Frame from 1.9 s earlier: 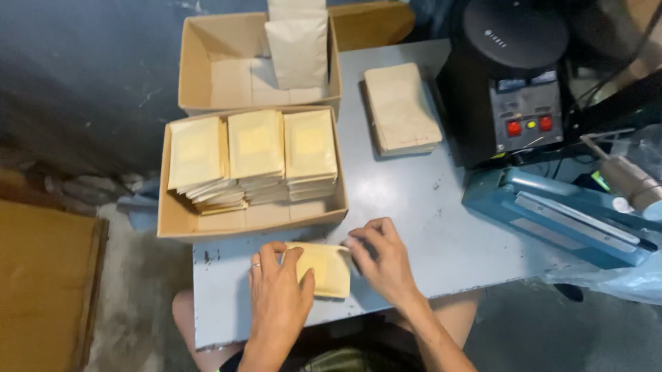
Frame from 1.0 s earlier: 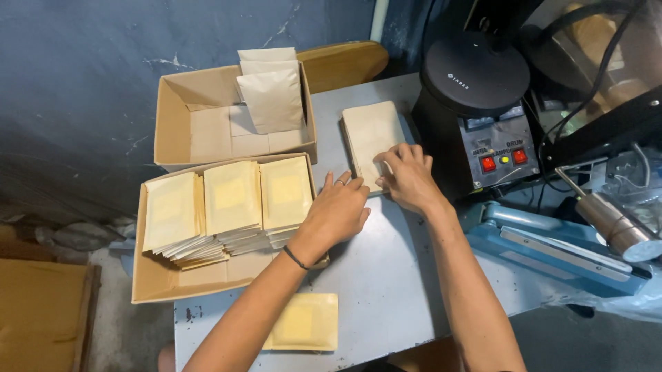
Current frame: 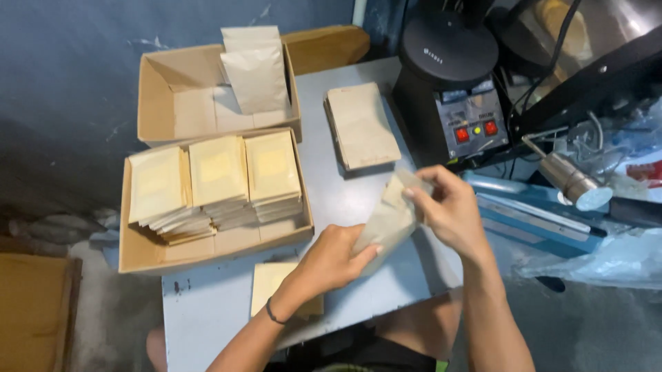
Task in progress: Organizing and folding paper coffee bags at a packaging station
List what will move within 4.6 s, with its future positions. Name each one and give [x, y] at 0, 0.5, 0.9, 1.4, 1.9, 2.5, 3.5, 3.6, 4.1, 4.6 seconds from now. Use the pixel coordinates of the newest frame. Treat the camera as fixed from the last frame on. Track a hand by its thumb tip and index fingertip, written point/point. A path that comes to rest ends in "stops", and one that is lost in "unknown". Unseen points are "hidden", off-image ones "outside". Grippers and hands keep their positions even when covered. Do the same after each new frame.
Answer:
brown kraft paper bag: [391, 219] [365, 243] [371, 236] [373, 240] [371, 239] [371, 239] [375, 237] [377, 236] [376, 232] [388, 241]
left hand: [378, 250]/[369, 250] [363, 266]/[363, 276] [400, 300]/[389, 245] [380, 299]/[370, 268] [384, 296]/[374, 276] [381, 292]/[373, 282] [375, 267]/[371, 266] [375, 265]/[374, 259] [391, 275]/[385, 272] [393, 284]/[391, 289]
right hand: [407, 191]/[411, 179] [388, 230]/[382, 225] [399, 247]/[386, 234] [394, 248]/[391, 230] [395, 248]/[395, 233] [397, 247]/[397, 233] [397, 267]/[407, 249] [395, 267]/[418, 247] [384, 278]/[380, 272] [380, 274]/[375, 268]

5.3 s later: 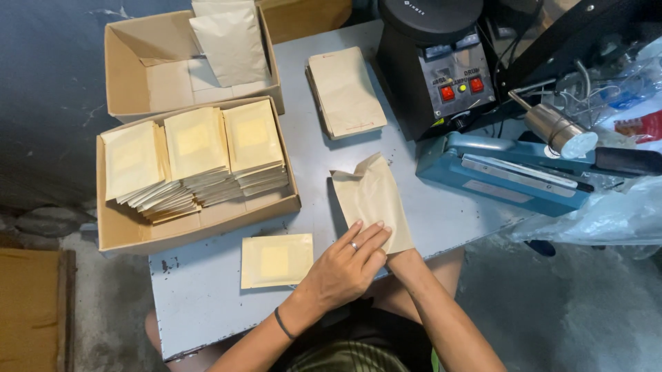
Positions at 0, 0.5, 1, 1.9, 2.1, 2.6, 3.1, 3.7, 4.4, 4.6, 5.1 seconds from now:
brown kraft paper bag: [372, 207] [379, 213] [377, 211] [374, 205] [371, 206] [365, 201] [360, 205] [366, 204] [364, 199] [362, 201] [358, 203]
left hand: [381, 251]/[376, 258] [356, 204]/[358, 176] [339, 168]/[336, 173] [340, 157]/[336, 150] [336, 156]/[335, 158] [333, 161]/[334, 154] [330, 214]/[322, 179] [333, 202]/[330, 206] [328, 194]/[326, 194] [334, 210]/[323, 189] [273, 239]/[273, 229]
right hand: [382, 225]/[377, 218] [382, 231]/[375, 224] [386, 232]/[379, 223] [373, 262]/[358, 245] [378, 269]/[362, 250] [382, 273]/[388, 265] [409, 225]/[416, 204] [391, 212]/[397, 207] [389, 195]/[395, 188] [384, 200]/[399, 189] [365, 220]/[369, 223]

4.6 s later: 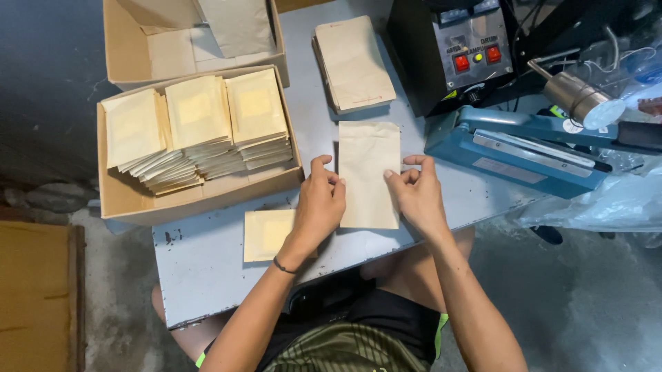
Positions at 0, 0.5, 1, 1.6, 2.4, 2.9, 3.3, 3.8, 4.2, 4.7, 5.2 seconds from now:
small stack of yellow coffee sachets: [273, 235] [273, 235] [261, 243] [262, 244] [266, 240] [402, 186] [412, 186] [415, 186] [412, 187] stops
left hand: [339, 182]/[329, 161] [277, 208]/[277, 198] [266, 247]/[232, 226] [272, 256]/[249, 235] [270, 254]/[267, 230] [338, 230]/[343, 215] [365, 237]/[368, 196] [351, 231]/[351, 194] [352, 227]/[350, 196] [346, 210]/[349, 188] [348, 214]/[353, 194]
right hand: [392, 174]/[408, 164] [372, 192]/[375, 196] [281, 251]/[276, 208] [282, 261]/[284, 226] [292, 249]/[291, 235] [397, 185]/[403, 173] [409, 186]/[412, 173] [415, 186]/[414, 173] [412, 187]/[411, 173] [410, 189]/[411, 174] [407, 190]/[411, 176]

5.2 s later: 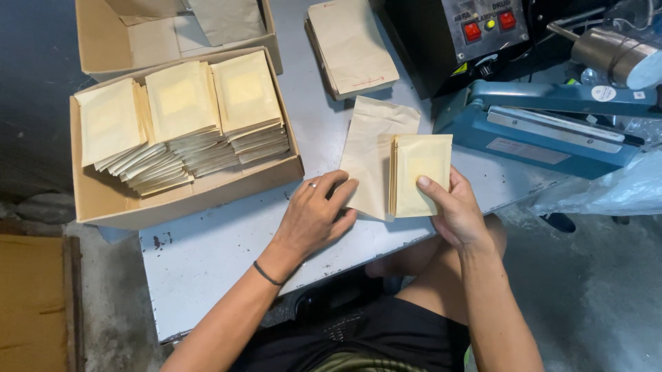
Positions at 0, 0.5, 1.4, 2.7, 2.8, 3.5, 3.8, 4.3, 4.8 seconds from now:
brown kraft paper bag: [372, 155] [368, 154] [363, 149] [351, 143] [348, 145] [346, 151] [354, 135] [359, 129] [354, 138]
small stack of yellow coffee sachets: [420, 176] [434, 203] [395, 239] [378, 223] [378, 226] [384, 235] [383, 225] [381, 219] [377, 222]
left hand: [353, 206]/[357, 184] [345, 194]/[345, 189] [344, 200]/[353, 189] [331, 204]/[326, 201] [320, 185]/[322, 194] [333, 179]/[344, 181] [368, 174]/[365, 173] [351, 178]/[355, 197] [342, 203]/[330, 200]
right hand: [418, 177]/[420, 161] [444, 194]/[429, 181] [404, 231]/[400, 203] [378, 218]/[395, 181] [377, 221]/[394, 181] [393, 238]/[412, 173] [385, 226]/[420, 166] [386, 215]/[413, 171] [382, 222]/[407, 179]

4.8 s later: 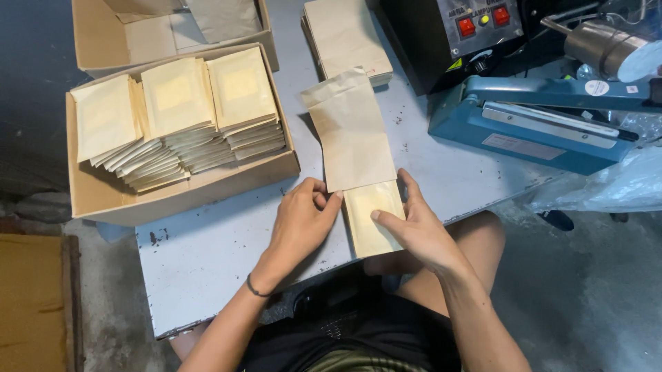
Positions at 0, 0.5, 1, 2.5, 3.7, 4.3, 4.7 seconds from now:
brown kraft paper bag: [351, 132] [350, 130] [353, 135] [370, 132] [383, 168] [379, 181] [381, 185]
left hand: [339, 197]/[327, 194] [326, 192]/[329, 199] [332, 195]/[332, 199] [364, 180]/[352, 164] [362, 218]/[350, 189] [364, 224]/[349, 201] [361, 230]/[351, 206]
right hand: [378, 215]/[403, 174] [372, 213]/[403, 167] [385, 211]/[412, 172] [364, 201]/[378, 168] [380, 221]/[384, 199] [386, 222]/[386, 203] [382, 225]/[381, 203]

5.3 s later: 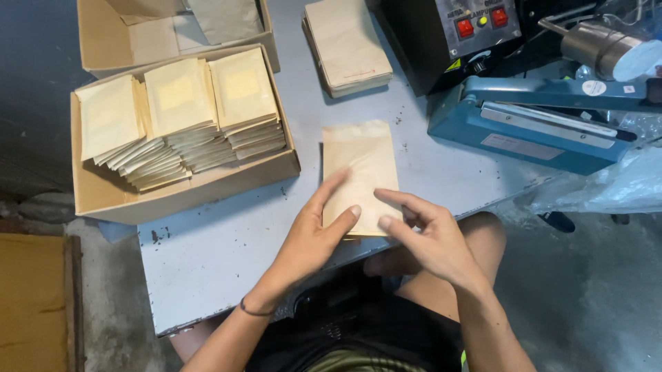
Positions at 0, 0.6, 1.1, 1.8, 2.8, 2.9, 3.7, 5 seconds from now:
brown kraft paper bag: [360, 179] [365, 164] [369, 155] [372, 162] [359, 170] [359, 178] [340, 183] [349, 181]
left hand: [358, 208]/[347, 167] [344, 167]/[348, 141] [356, 163]/[347, 134] [364, 145]/[347, 157] [324, 165]/[316, 159] [329, 176]/[321, 166] [296, 191]/[299, 201] [345, 165]/[351, 176]
right hand: [381, 224]/[377, 191] [391, 161]/[389, 140] [384, 151]/[386, 123] [406, 126]/[401, 144] [394, 174]/[392, 145] [394, 177]/[391, 147] [391, 183]/[393, 192] [372, 189]/[371, 183]

